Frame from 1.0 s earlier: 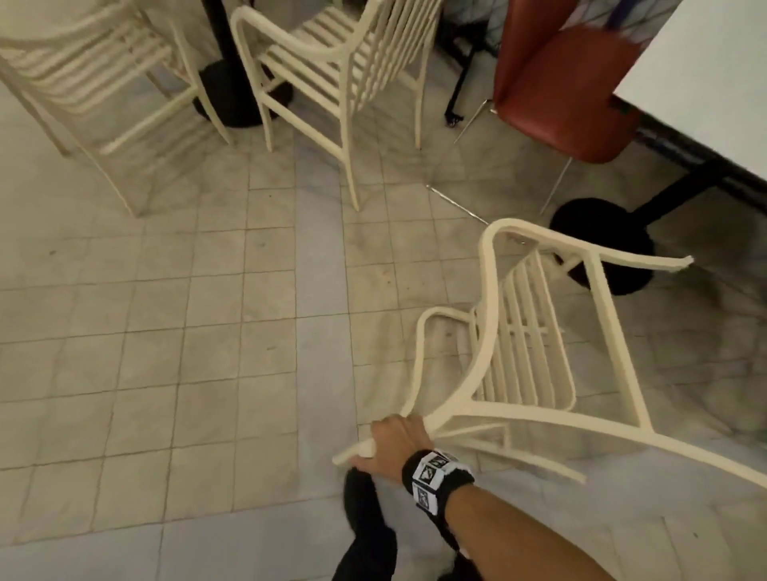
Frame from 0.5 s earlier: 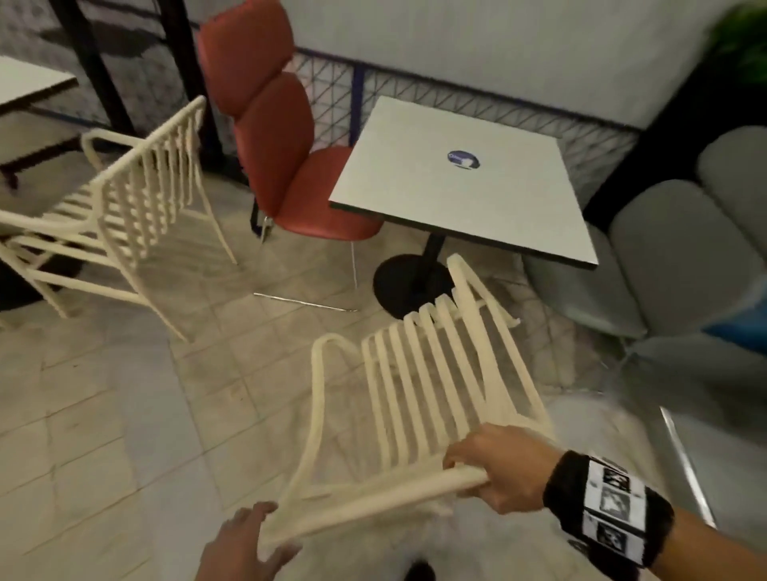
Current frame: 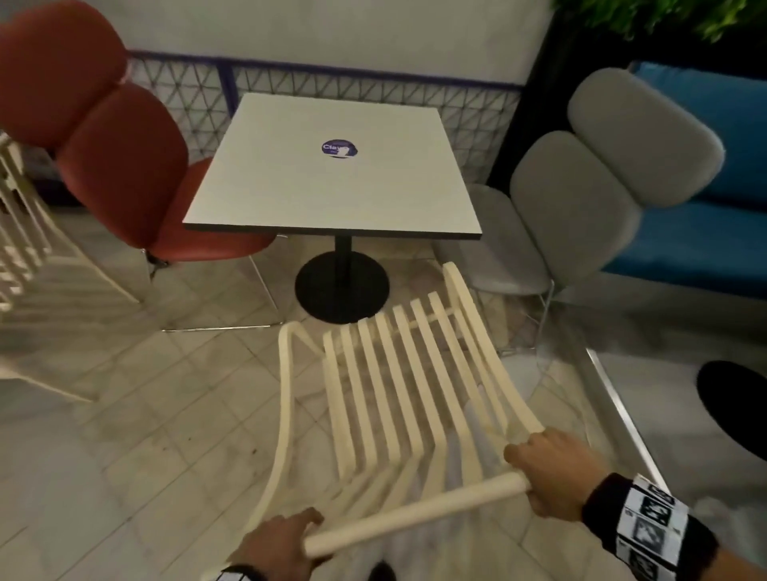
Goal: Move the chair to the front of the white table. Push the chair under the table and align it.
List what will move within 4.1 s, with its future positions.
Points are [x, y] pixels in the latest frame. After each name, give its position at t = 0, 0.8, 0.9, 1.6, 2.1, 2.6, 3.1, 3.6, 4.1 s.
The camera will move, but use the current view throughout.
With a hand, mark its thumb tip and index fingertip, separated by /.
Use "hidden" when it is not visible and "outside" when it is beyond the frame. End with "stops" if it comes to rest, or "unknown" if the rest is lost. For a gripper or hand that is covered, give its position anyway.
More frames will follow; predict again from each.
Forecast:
white slatted armchair: [395, 413] [360, 441] [361, 440] [357, 397] [333, 308] [325, 280] [324, 273] [320, 280] [322, 279]
left hand: [339, 553]/[332, 519] [264, 553]/[256, 523] [260, 559]/[244, 530] [186, 461]/[178, 453] [229, 338]/[220, 338] [270, 316]/[250, 316] [256, 308]/[259, 309] [261, 331]/[247, 331] [258, 326]/[251, 324]
right hand: [530, 485]/[513, 464] outside/[460, 550] outside/[464, 536] [479, 460]/[474, 461] [456, 337]/[454, 339] [403, 329]/[418, 321] [419, 311]/[408, 302] [416, 323]/[406, 317] [414, 320]/[404, 311]

